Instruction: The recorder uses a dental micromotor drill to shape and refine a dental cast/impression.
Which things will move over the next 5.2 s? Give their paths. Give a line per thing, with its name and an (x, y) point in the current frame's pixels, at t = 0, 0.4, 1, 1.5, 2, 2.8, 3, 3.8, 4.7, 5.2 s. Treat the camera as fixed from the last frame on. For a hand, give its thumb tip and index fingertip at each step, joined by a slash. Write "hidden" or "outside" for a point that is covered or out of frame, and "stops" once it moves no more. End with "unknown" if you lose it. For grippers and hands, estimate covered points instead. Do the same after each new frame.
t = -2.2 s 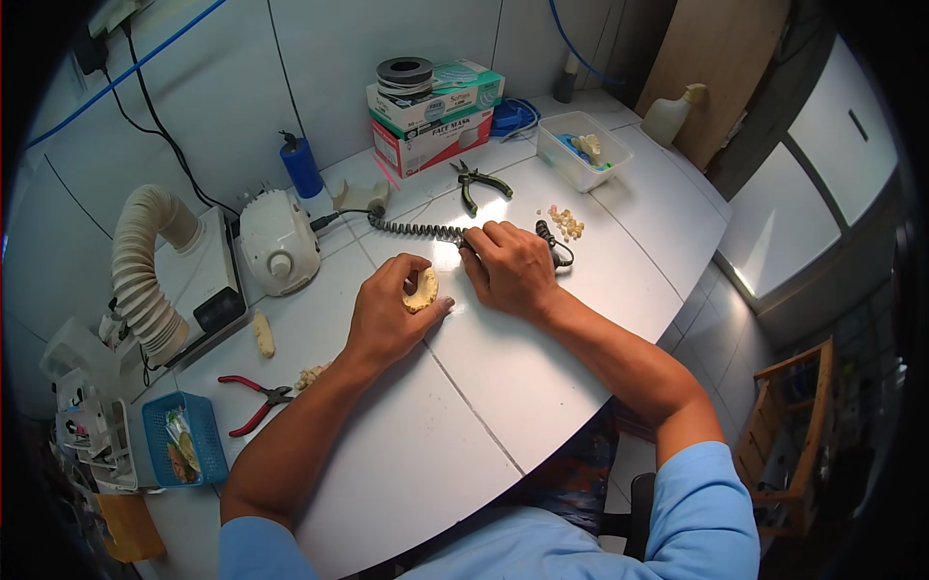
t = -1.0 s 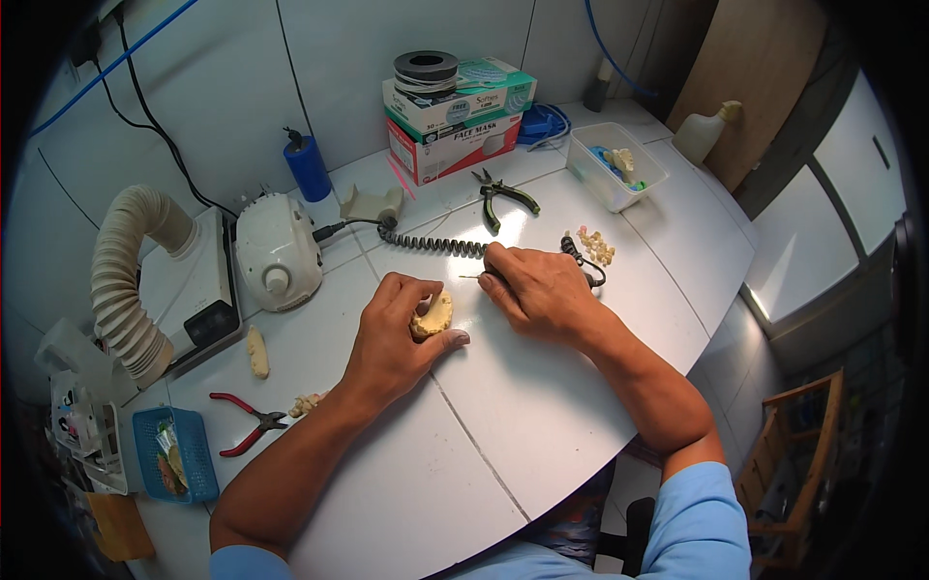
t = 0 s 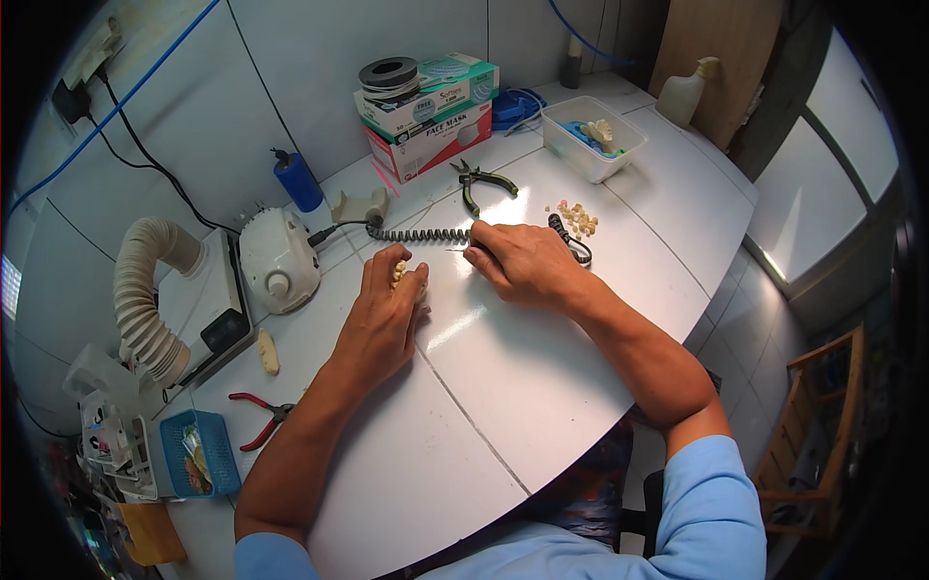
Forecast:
yellow dental cast: (401, 273) (393, 272) (423, 299) (425, 300) (424, 303) (424, 309) (426, 308) (428, 325) stops
black micromotor drill handpiece with coiled cord: (483, 251) (484, 254) (489, 305) (491, 308) (479, 276) (484, 279) (489, 278) (482, 297) stops
left hand: (414, 307)/(423, 270) (424, 305)/(424, 264) (445, 312)/(426, 271) (448, 313)/(430, 272) (454, 317)/(430, 274) (456, 326)/(428, 279) (457, 323)/(428, 275) (453, 334)/(432, 290) stops
right hand: (470, 255)/(482, 249) (464, 265)/(483, 257) (471, 301)/(441, 275) (482, 303)/(462, 290) (472, 283)/(486, 270) (476, 282)/(489, 270) (479, 284)/(488, 272) (483, 304)/(480, 290) stops

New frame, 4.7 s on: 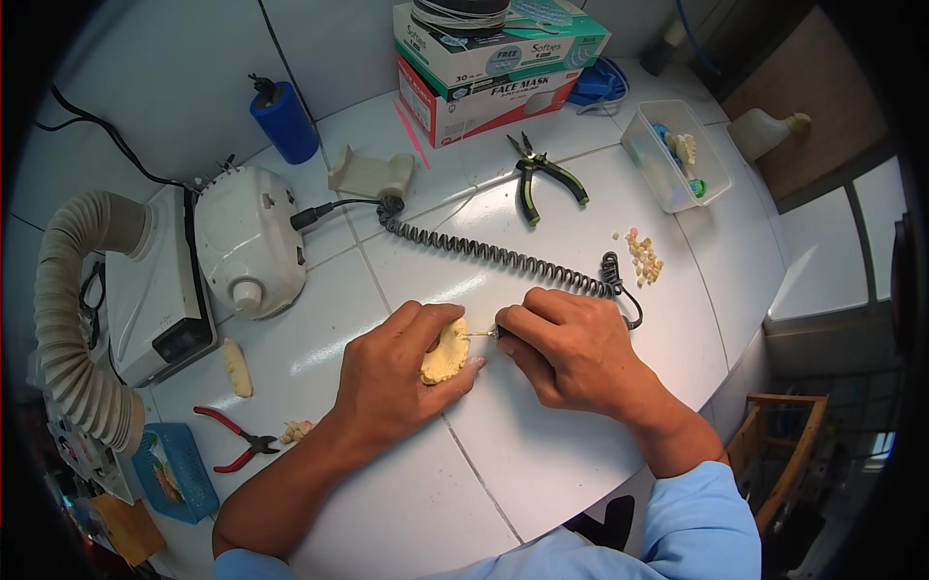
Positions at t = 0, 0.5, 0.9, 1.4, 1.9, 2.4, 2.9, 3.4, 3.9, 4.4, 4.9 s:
black micromotor drill handpiece with coiled cord: (514, 336) (514, 337) (513, 337) (513, 337) (513, 333) (514, 333) (514, 335) (515, 335) (514, 335) (518, 327) (532, 272)
right hand: (507, 342)/(512, 328) (508, 345)/(513, 330) (509, 346)/(513, 330) (508, 346)/(514, 331) (509, 342)/(514, 328) (512, 342)/(511, 326) (513, 343)/(509, 327) (512, 345)/(509, 329) (509, 344)/(515, 331) (510, 335)/(519, 319) (523, 279)/(525, 257)

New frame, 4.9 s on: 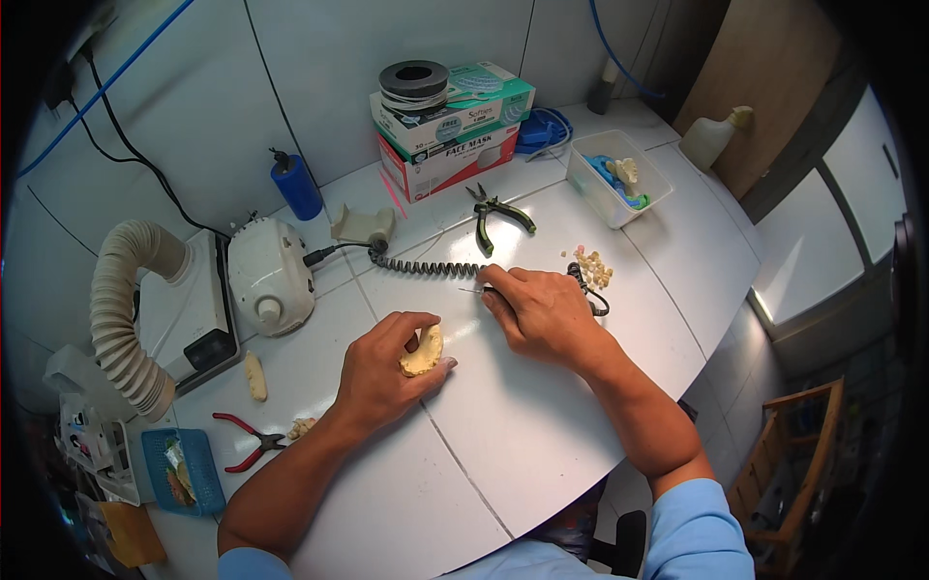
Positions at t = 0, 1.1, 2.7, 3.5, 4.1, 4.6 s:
black micromotor drill handpiece with coiled cord: (496, 293) (522, 265) (498, 282) (495, 280) (487, 317) (490, 328)
left hand: (451, 367)/(433, 324) (461, 359)/(433, 304) (462, 357)/(432, 307) (458, 356)/(430, 309) (457, 358)/(429, 312) (457, 363)/(430, 317)
right hand: (488, 298)/(490, 282) (512, 262)/(518, 199) (486, 285)/(479, 229) (482, 288)/(477, 238) (473, 323)/(485, 310) (479, 335)/(487, 323)

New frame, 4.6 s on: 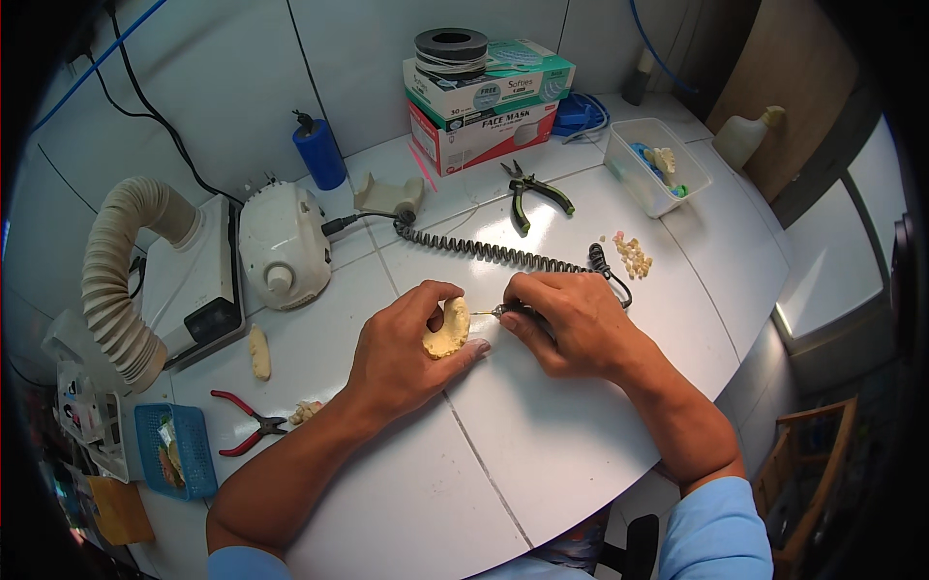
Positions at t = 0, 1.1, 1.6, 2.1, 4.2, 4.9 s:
yellow dental cast: (449, 329) (451, 342) (452, 344) stops
left hand: (484, 351)/(457, 298) (483, 365)/(461, 306) (481, 360)/(460, 311) (478, 360)/(460, 313) (474, 362)/(462, 319) (475, 365)/(466, 318)

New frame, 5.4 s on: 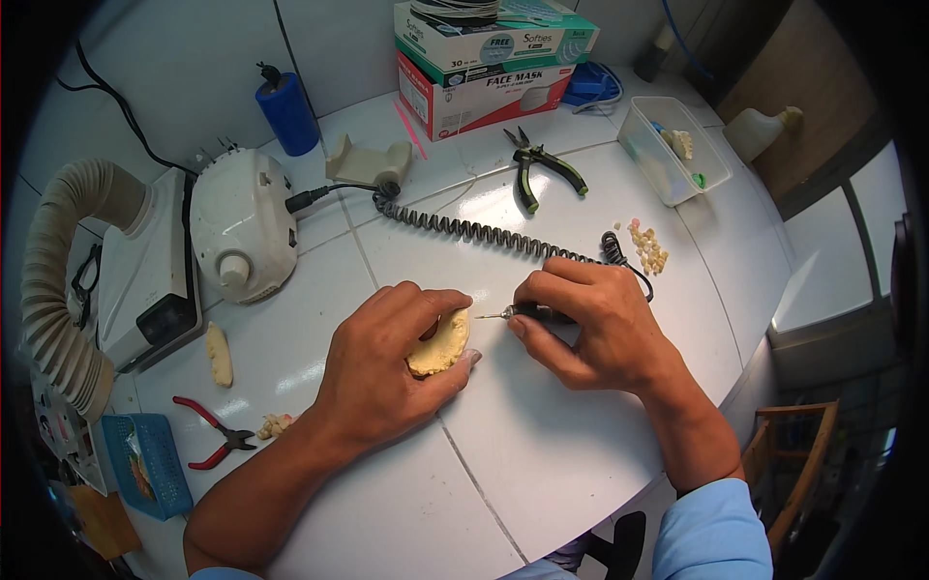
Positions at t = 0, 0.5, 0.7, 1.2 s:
yellow dental cast: (441, 344) (440, 332) stops

